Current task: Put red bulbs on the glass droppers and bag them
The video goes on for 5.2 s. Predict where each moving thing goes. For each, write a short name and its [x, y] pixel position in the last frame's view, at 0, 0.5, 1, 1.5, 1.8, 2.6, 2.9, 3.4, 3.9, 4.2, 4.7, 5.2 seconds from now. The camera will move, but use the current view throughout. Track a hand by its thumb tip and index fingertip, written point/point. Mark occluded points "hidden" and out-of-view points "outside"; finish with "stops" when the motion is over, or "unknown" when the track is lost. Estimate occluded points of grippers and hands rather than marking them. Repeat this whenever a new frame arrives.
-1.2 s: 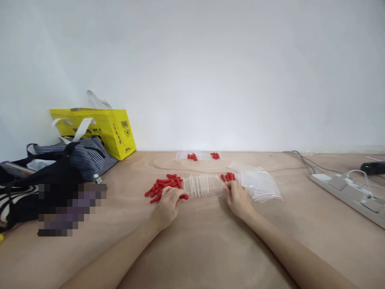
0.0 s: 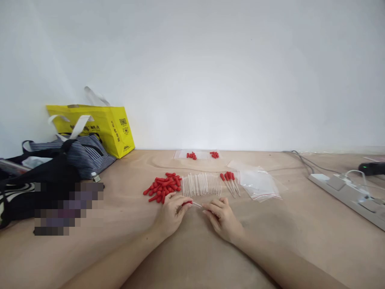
red rubber bulb: [187, 203] [193, 212] [193, 214] [189, 210] [190, 209] [222, 177] stops
clear glass dropper tube: [199, 206] [202, 212] [202, 213] [198, 210] [200, 210] hidden hidden hidden hidden hidden [229, 187] [229, 187]
red rubber bulb: hidden hidden hidden hidden hidden hidden hidden hidden [171, 188] [187, 196] [191, 199] [189, 200]
clear glass dropper tube: hidden hidden hidden hidden hidden hidden hidden hidden hidden [212, 194] [204, 201] [203, 204]
left hand: [191, 204]/[193, 204] [194, 212]/[196, 215] [195, 214]/[197, 217] [198, 214]/[199, 204] [195, 209]/[195, 210] [178, 196]/[178, 189] [176, 195]/[174, 189] [174, 190]/[177, 188] [177, 188]/[177, 187] [185, 196]/[188, 192] [193, 201]/[189, 200] [194, 202]/[195, 198]
right hand: [207, 211]/[200, 210] [213, 212]/[206, 214] [208, 213]/[205, 218] [204, 210]/[201, 213] [206, 210]/[203, 214] [232, 182]/[231, 181] [229, 182]/[229, 183] [223, 182]/[223, 185] [224, 182]/[225, 183] [222, 200]/[214, 197] [216, 209]/[204, 202] [210, 210]/[201, 207]

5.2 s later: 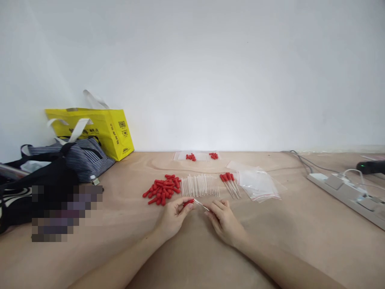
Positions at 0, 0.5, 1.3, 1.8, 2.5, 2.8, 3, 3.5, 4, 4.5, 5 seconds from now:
red rubber bulb: [189, 202] [190, 210] [192, 215] [212, 180] [219, 177] stops
clear glass dropper tube: [203, 206] [201, 210] [202, 215] [218, 185] hidden hidden hidden hidden [225, 188] stops
red rubber bulb: hidden hidden hidden hidden hidden hidden hidden [189, 203] [192, 211] [190, 204] [189, 209]
clear glass dropper tube: hidden hidden hidden hidden hidden hidden hidden [214, 189] [206, 205] [204, 207] [200, 210]
left hand: [194, 204]/[194, 200] [194, 210]/[195, 213] [196, 215]/[197, 219] [182, 198]/[181, 191] [171, 194]/[170, 190] [170, 191]/[170, 191] [169, 191]/[170, 189] [183, 204]/[189, 201] [193, 211]/[196, 214] [192, 205]/[194, 206] [193, 210]/[195, 211]
right hand: [210, 212]/[201, 208] [218, 215]/[203, 212] [211, 216]/[204, 218] [223, 190]/[219, 188] [221, 183]/[222, 185] [220, 184]/[221, 186] [219, 183]/[221, 186] [220, 196]/[216, 198] [213, 207]/[207, 207] [210, 211]/[204, 212] [212, 212]/[204, 215]

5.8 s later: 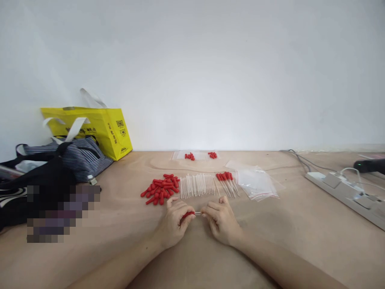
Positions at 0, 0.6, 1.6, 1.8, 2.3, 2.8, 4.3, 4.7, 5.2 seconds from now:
red rubber bulb: [189, 214] [190, 210] [217, 176] stops
clear glass dropper tube: [199, 214] [199, 211] hidden hidden hidden [222, 188] [222, 188] [222, 188] hidden
red rubber bulb: hidden hidden hidden hidden [170, 198] [183, 213] [190, 216] [191, 213] [206, 182]
clear glass dropper tube: hidden hidden hidden hidden hidden [209, 200] [200, 215] [200, 212] [213, 187]
left hand: [194, 214]/[193, 218] [193, 210]/[196, 213] [169, 196]/[168, 194] [167, 193]/[167, 194] [176, 199]/[177, 195] [187, 216]/[189, 210] [193, 217]/[194, 221] [194, 214]/[195, 217] [179, 200]/[179, 192]
right hand: [208, 214]/[201, 217] [205, 213]/[200, 214] [219, 183]/[220, 186] [218, 184]/[220, 186] [217, 184]/[219, 184] [220, 206]/[208, 200] [208, 215]/[203, 218] [206, 213]/[201, 217] [223, 196]/[214, 187]

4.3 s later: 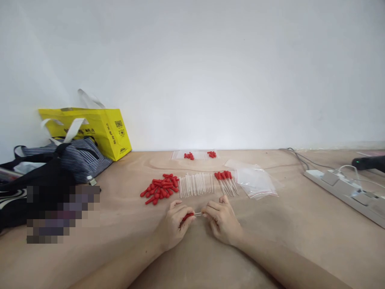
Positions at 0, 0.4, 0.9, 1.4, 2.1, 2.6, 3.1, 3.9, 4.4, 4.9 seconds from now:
red rubber bulb: [189, 215] [190, 212] [205, 181] [215, 174] stops
clear glass dropper tube: [199, 214] [199, 211] [212, 186] hidden hidden hidden [219, 187] stops
clear glass dropper tube: hidden hidden hidden hidden hidden [208, 180] [202, 204] [199, 205] [197, 207] [200, 214]
left hand: [192, 216]/[193, 219] [193, 213]/[194, 216] [179, 200]/[179, 191] [164, 198]/[162, 196] [167, 192]/[170, 190] [188, 219]/[189, 213] [190, 207]/[191, 208] [189, 203]/[192, 206] [191, 207]/[192, 211] [193, 215]/[194, 219]
right hand: [208, 214]/[202, 217] [205, 211]/[200, 216] [222, 194]/[213, 186] [218, 184]/[217, 184] [214, 182]/[217, 184] [214, 184]/[213, 185] [212, 209]/[202, 204] [207, 215]/[200, 210] [216, 212]/[200, 207] [213, 214]/[205, 216]

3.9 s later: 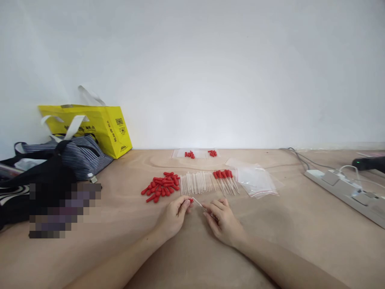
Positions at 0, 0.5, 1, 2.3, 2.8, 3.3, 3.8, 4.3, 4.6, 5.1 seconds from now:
red rubber bulb: [190, 201] [187, 205] [189, 214] [213, 174] stops
clear glass dropper tube: [200, 204] [198, 205] [201, 212] hidden hidden hidden hidden hidden hidden hidden
red rubber bulb: hidden hidden hidden hidden hidden [180, 201] [188, 211] [188, 211] [188, 210] [185, 203]
left hand: [190, 201]/[193, 205] [192, 205]/[193, 209] [194, 214]/[195, 217] [167, 195]/[167, 192] [167, 194]/[168, 192] [179, 201]/[183, 203] [187, 213]/[183, 214] [188, 212]/[186, 211] [188, 213]/[188, 212] [184, 204]/[188, 203]
right hand: [208, 214]/[200, 209] [217, 211]/[201, 205] [214, 213]/[205, 215] [217, 179]/[217, 181] [216, 182]/[215, 183] [216, 179]/[218, 181] [216, 179]/[219, 182] [217, 180]/[221, 185] [214, 182]/[216, 184] [212, 186]/[214, 189]

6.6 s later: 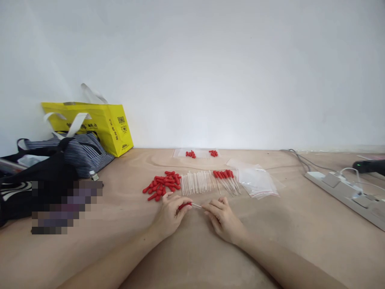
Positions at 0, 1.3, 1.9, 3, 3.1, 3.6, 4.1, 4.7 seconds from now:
red rubber bulb: [186, 205] [189, 213] [213, 173] stops
clear glass dropper tube: [198, 206] [199, 211] [218, 181] hidden hidden [219, 183] stops
red rubber bulb: hidden hidden hidden hidden hidden [179, 191] [187, 201] [188, 198]
left hand: [190, 205]/[192, 205] [194, 214]/[200, 205] [173, 191]/[173, 182] [168, 187]/[171, 185] [167, 187]/[172, 185] [174, 191]/[178, 191] [184, 200]/[188, 201] [188, 201]/[192, 200]
right hand: [208, 212]/[200, 210] [206, 211]/[201, 215] [220, 184]/[218, 181] [215, 178]/[215, 180] [216, 178]/[215, 180] [216, 203]/[218, 204] [212, 204]/[215, 205] [210, 203]/[207, 206]

